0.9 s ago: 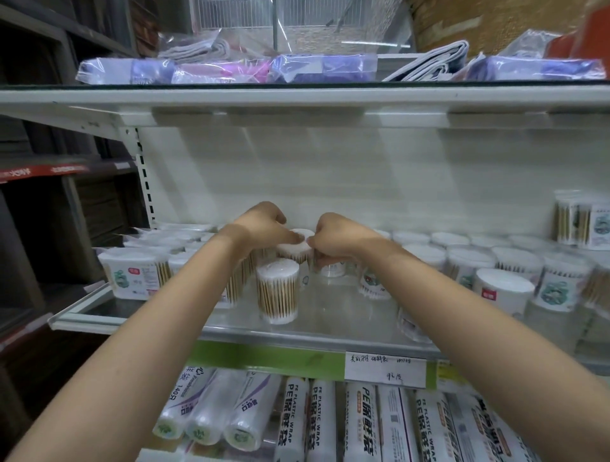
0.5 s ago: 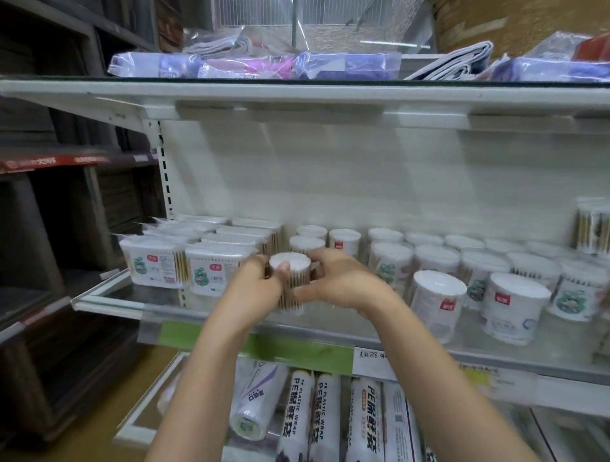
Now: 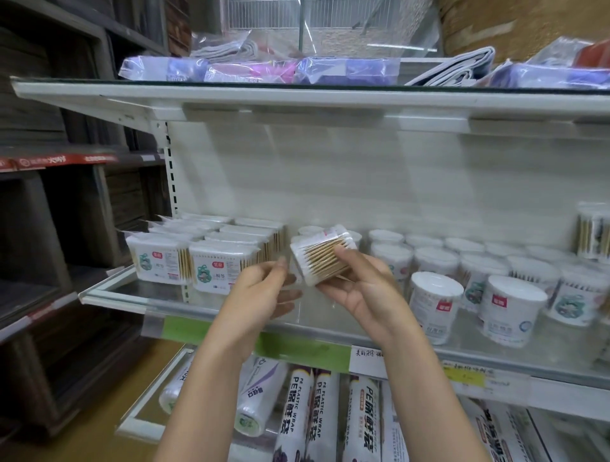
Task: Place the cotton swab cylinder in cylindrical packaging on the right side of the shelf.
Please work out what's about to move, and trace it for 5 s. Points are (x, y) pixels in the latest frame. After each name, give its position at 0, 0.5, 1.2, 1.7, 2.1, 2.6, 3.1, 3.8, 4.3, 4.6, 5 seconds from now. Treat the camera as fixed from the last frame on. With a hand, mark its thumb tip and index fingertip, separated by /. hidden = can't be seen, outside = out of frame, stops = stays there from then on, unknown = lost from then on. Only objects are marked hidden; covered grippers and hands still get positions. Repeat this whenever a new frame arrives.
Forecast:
cotton swab cylinder with red logo: (323, 254) (332, 268) (333, 281) (340, 290) (342, 291) (341, 284) (345, 265) stops
left hand: (290, 257)/(304, 266) (324, 285)/(298, 244) (324, 278)/(347, 247) (326, 289)/(352, 253) (304, 311)/(307, 269) (311, 311)/(337, 287) (329, 286)/(340, 274) (316, 287)/(337, 273) (333, 306)/(348, 273) (394, 319)/(404, 275) (407, 333)/(418, 318)
right hand: (330, 251)/(322, 249) (337, 268)/(323, 253) (320, 298)/(332, 288) (323, 302)/(344, 303) (368, 299)/(359, 306) (358, 296)/(350, 310) (357, 279)/(347, 275) (353, 279)/(348, 279) (432, 268)/(426, 237) (495, 299)/(481, 273) (471, 318)/(447, 314)

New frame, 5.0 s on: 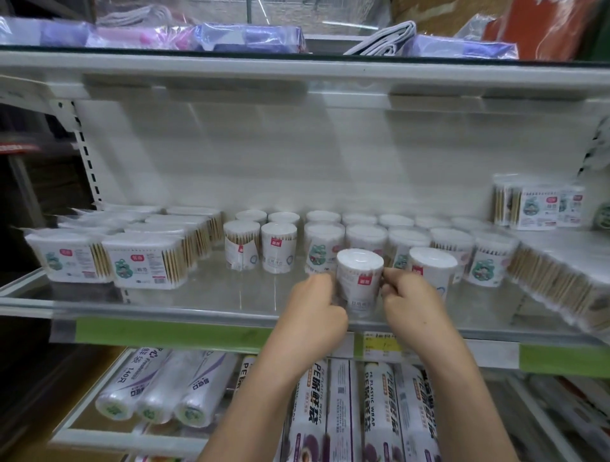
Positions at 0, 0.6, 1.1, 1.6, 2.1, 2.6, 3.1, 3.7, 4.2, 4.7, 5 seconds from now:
cotton swab cylinder with red logo: (359, 281) (248, 267) (228, 263) (227, 261) (225, 258) stops
cotton swab cylinder with red logo: (431, 272) (431, 272) (431, 272) (431, 272) (431, 272) (431, 272) (423, 278) (321, 272) (274, 266) stops
left hand: (328, 310)/(344, 295) (217, 291)/(243, 258) (199, 279)/(228, 258) (196, 280)/(218, 247) (279, 251)/(267, 230) (395, 273)/(382, 246) (406, 295)/(415, 261) (306, 288)/(314, 254) (250, 288)/(266, 258) (239, 275)/(212, 258) (245, 267)/(219, 257)
right hand: (392, 289)/(372, 288) (270, 273)/(263, 284) (249, 267)/(244, 277) (245, 263)/(241, 274) (301, 270)/(304, 237) (460, 268)/(476, 234) (436, 289)/(432, 281) (331, 281)/(327, 272) (281, 278)/(282, 267) (269, 284)/(292, 268) (257, 272)/(285, 268)

